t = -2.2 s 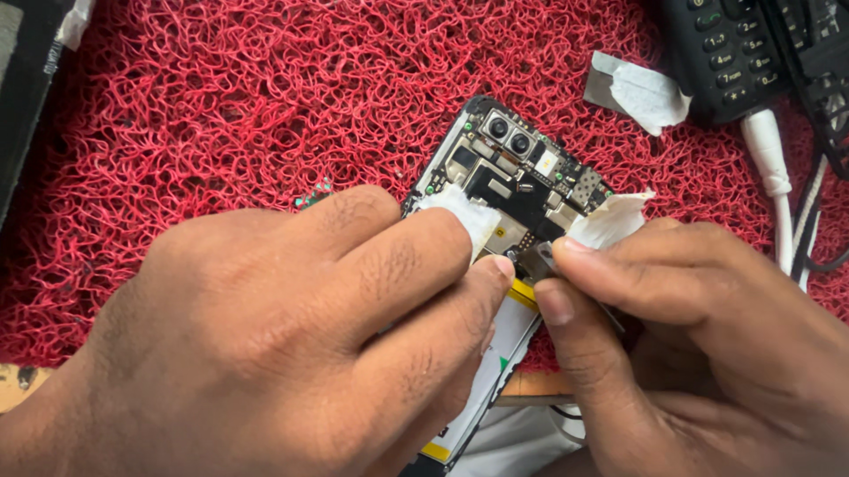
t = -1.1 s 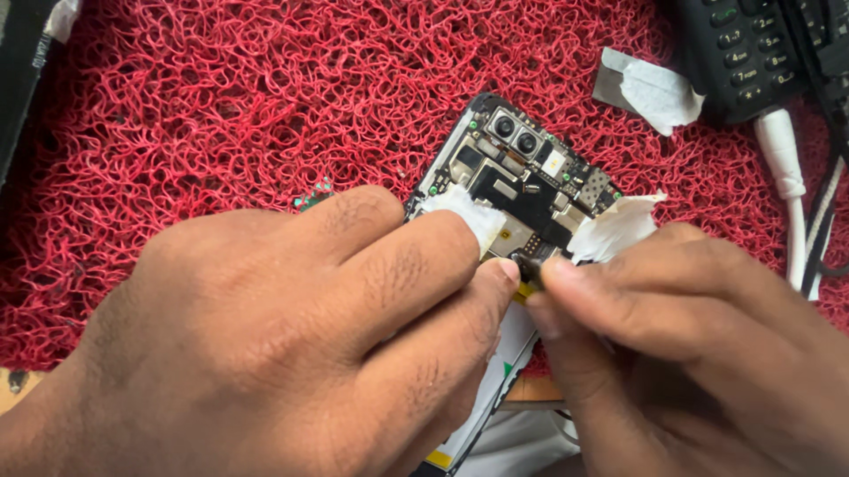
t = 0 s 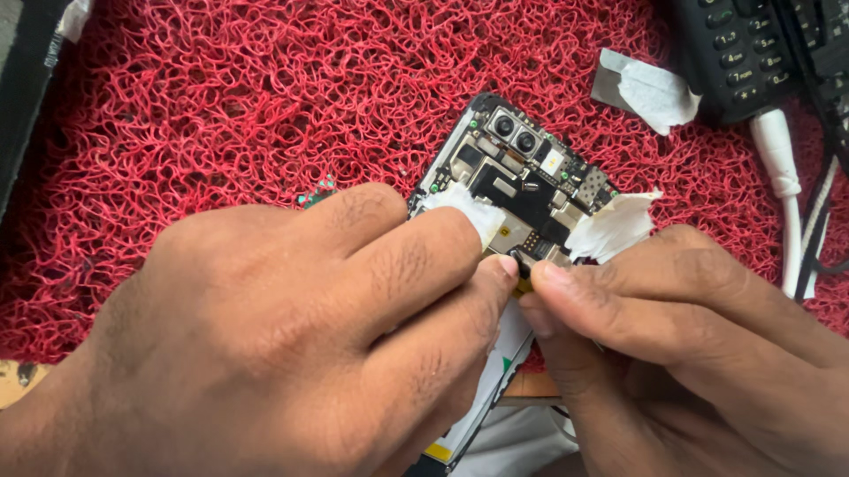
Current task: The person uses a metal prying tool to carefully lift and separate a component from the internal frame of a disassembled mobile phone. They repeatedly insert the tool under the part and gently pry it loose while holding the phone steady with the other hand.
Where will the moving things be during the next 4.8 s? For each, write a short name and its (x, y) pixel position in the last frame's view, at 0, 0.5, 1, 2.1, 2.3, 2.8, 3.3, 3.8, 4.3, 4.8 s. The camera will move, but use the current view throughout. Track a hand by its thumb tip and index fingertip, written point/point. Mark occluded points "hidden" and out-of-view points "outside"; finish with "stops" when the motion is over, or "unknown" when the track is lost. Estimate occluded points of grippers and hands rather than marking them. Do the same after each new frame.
flat metal prying blade: (528, 269) (529, 265) (650, 256) (632, 308) (634, 309) (629, 308) (595, 270) (592, 261) (589, 262) (605, 280)
left hand: (458, 348)/(481, 271) (472, 353)/(490, 262) (464, 357)/(491, 267) (449, 369)/(480, 271) (449, 373)/(486, 271) (446, 369)/(484, 269) (446, 363)/(487, 264) (448, 356)/(493, 269) (445, 364)/(483, 265) (426, 361)/(489, 270)
right hand: (531, 310)/(551, 274) (536, 300)/(550, 274) (622, 260)/(667, 239) (591, 293)/(618, 265) (586, 290)/(619, 265) (583, 291)/(612, 265) (597, 267)/(599, 238) (592, 257)/(588, 229) (587, 259)/(586, 232) (611, 284)/(610, 247)

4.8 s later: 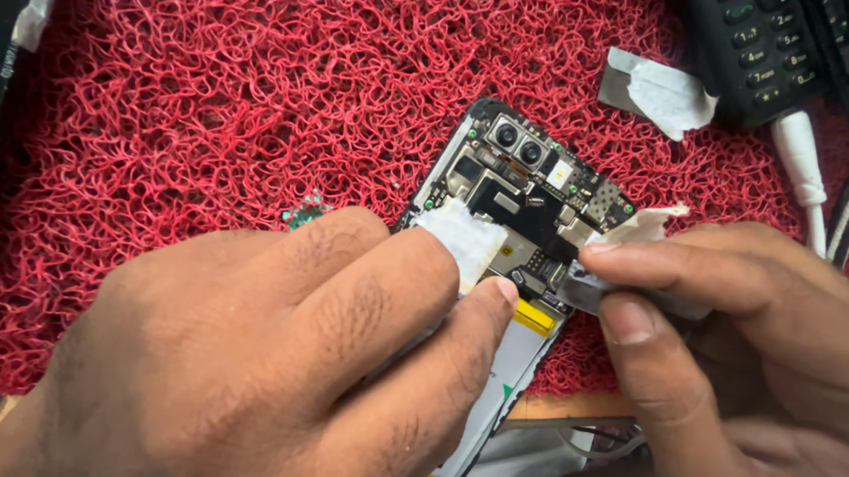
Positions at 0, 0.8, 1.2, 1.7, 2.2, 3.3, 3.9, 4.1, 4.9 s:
flat metal prying blade: (613, 291) (613, 287) (606, 288) (797, 264) (820, 176) (829, 233) stops
opened smartphone with exposed circuit board and battery: (504, 285) (503, 283) (503, 285) (493, 287) (466, 294) (454, 277) stops
left hand: (424, 379)/(490, 284) (426, 383)/(483, 291) (424, 385)/(485, 289) (439, 366)/(475, 292) (446, 308)/(465, 247) (463, 337)/(461, 297) (471, 344)/(457, 313) (473, 342)/(451, 311) (469, 323)/(457, 274)
right hand: (619, 294)/(618, 255) (623, 286)/(615, 257) (623, 306)/(625, 272) (754, 311)/(817, 260) (798, 200)/outside (502, 309)/(537, 268) (500, 308)/(522, 256) (498, 309)/(523, 253) (525, 299)/(537, 232)

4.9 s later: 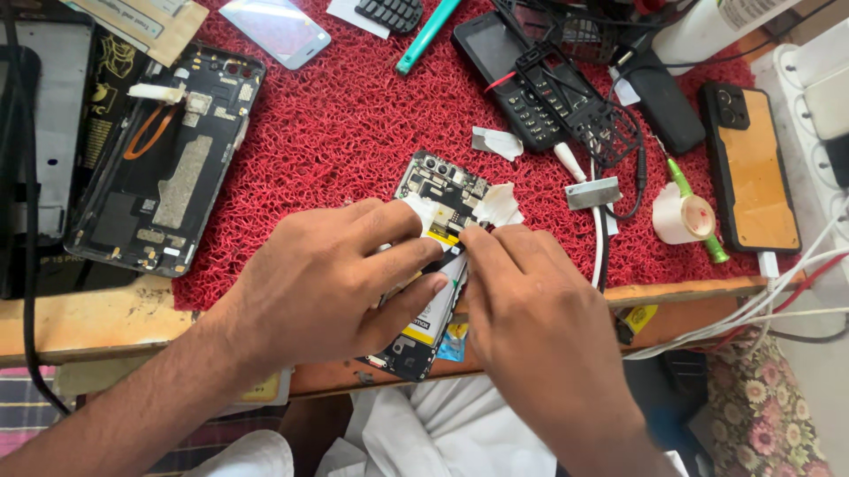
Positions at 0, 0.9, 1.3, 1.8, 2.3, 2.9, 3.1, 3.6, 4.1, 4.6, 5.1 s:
opened smartphone with exposed circuit board and battery: (428, 262) (407, 273) (387, 292) (375, 296) (368, 295) (362, 296) (362, 296) (362, 297) (366, 292) (365, 290) (370, 286)
left hand: (437, 286)/(426, 258) (432, 289)/(443, 249) (437, 292)/(442, 261) (415, 315)/(440, 264) (421, 282)/(431, 245) (419, 294)/(434, 250) (409, 299)/(434, 248) (403, 301)/(428, 246) (390, 294)/(425, 247) (399, 308)/(421, 246) (387, 300)/(418, 241)
right hand: (471, 273)/(469, 230) (420, 397)/(398, 383) (403, 414)/(387, 398) (369, 428)/(360, 407) (361, 427)/(351, 406) (343, 437)/(335, 412) (341, 439)/(333, 414) (341, 437)/(331, 414) (341, 433)/(349, 416) (342, 432)/(352, 413) (369, 415)/(374, 392)

